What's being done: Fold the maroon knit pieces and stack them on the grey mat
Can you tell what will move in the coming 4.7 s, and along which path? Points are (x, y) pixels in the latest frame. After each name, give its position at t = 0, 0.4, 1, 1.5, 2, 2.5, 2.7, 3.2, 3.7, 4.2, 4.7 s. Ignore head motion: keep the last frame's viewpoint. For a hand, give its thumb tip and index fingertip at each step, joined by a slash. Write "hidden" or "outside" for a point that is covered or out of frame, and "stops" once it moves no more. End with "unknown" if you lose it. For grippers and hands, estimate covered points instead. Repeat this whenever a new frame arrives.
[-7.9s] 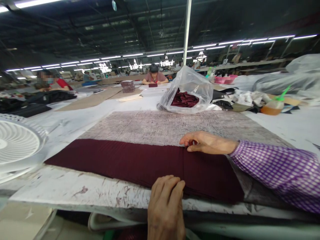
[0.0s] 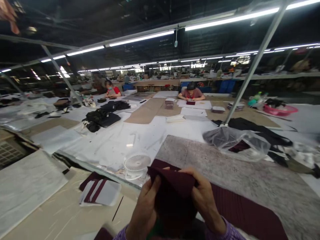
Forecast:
stack of maroon knit pieces: (174, 195) (176, 195) (165, 189) (160, 181) (160, 180) (159, 180) (160, 180) (158, 180) (160, 184) (162, 190) (162, 188)
left hand: (160, 175)/(166, 168) (165, 177)/(167, 170) (155, 176)/(159, 166) (152, 172)/(156, 165) (154, 172)/(156, 164) (153, 172)/(157, 164) (154, 172)/(157, 164) (153, 172)/(155, 164) (146, 169)/(152, 162) (138, 168)/(151, 160) (154, 181)/(156, 169)
right hand: (179, 178)/(178, 176) (182, 171)/(180, 167) (176, 174)/(175, 163) (170, 173)/(169, 172) (167, 169)/(166, 170) (169, 166)/(170, 163) (168, 166)/(172, 167) (168, 170)/(166, 163) (167, 170)/(164, 166) (167, 174)/(164, 167) (168, 174)/(167, 170)

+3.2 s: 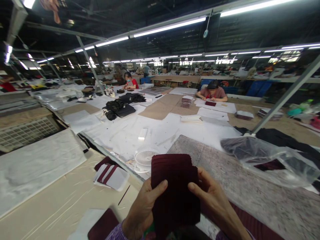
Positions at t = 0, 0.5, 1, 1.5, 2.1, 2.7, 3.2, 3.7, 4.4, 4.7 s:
stack of maroon knit pieces: (174, 191) (177, 195) (178, 203) (179, 200) (176, 200) (177, 195) (173, 195) (169, 189) (172, 193) (173, 192)
left hand: (169, 180)/(173, 170) (162, 175)/(169, 167) (154, 170)/(168, 165) (170, 190)/(172, 177) (170, 186)/(172, 174) (172, 183)/(175, 174) (168, 183)/(172, 171) (163, 177)/(166, 171) (167, 183)/(169, 173) (167, 181)/(168, 169)
right hand: (188, 181)/(184, 171) (186, 181)/(181, 174) (186, 186)/(182, 176) (187, 186)/(184, 180) (190, 184)/(190, 169) (187, 180)/(185, 174) (189, 177)/(188, 168) (184, 189)/(174, 176) (180, 181)/(175, 172) (180, 182)/(177, 176)

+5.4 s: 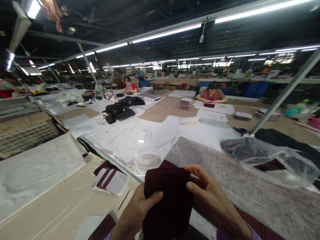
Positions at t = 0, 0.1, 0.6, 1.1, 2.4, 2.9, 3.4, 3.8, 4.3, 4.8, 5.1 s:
stack of maroon knit pieces: (168, 201) (168, 203) (164, 198) (170, 194) (168, 195) (167, 194) (166, 194) (168, 194) (166, 197) (166, 193) (167, 190)
left hand: (163, 192)/(167, 178) (163, 193)/(167, 178) (159, 185)/(163, 177) (164, 182)/(166, 171) (151, 168)/(160, 164) (153, 170)/(159, 169) (152, 170)/(159, 167) (149, 167)/(155, 169) (149, 169)/(157, 171) (149, 204)/(159, 171) (160, 185)/(162, 172)
right hand: (186, 182)/(184, 170) (186, 183)/(184, 173) (184, 196)/(177, 194) (180, 185)/(177, 177) (178, 189)/(178, 190) unknown

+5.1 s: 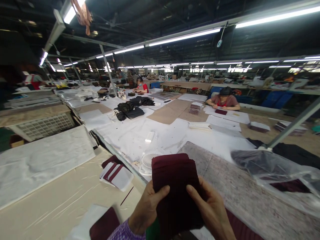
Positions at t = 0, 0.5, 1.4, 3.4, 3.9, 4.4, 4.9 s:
stack of maroon knit pieces: (177, 193) (182, 200) (183, 204) outside outside outside outside
left hand: (171, 186)/(172, 173) (176, 192)/(178, 179) (180, 193)/(181, 178) unknown
right hand: (188, 185)/(185, 180) (197, 175)/(196, 175) (198, 176)/(199, 180) outside outside outside outside

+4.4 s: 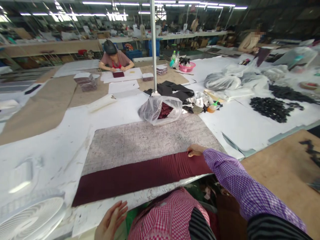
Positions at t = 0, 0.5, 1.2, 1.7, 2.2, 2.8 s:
left hand: (122, 202)/(124, 198) (168, 170)/(173, 169) (172, 174)/(180, 168) (171, 174)/(179, 168) (171, 174)/(179, 169) (174, 171)/(181, 166)
right hand: (186, 154)/(187, 154) (187, 155)/(187, 154) (188, 155)/(188, 153) (195, 153)/(195, 152) stops

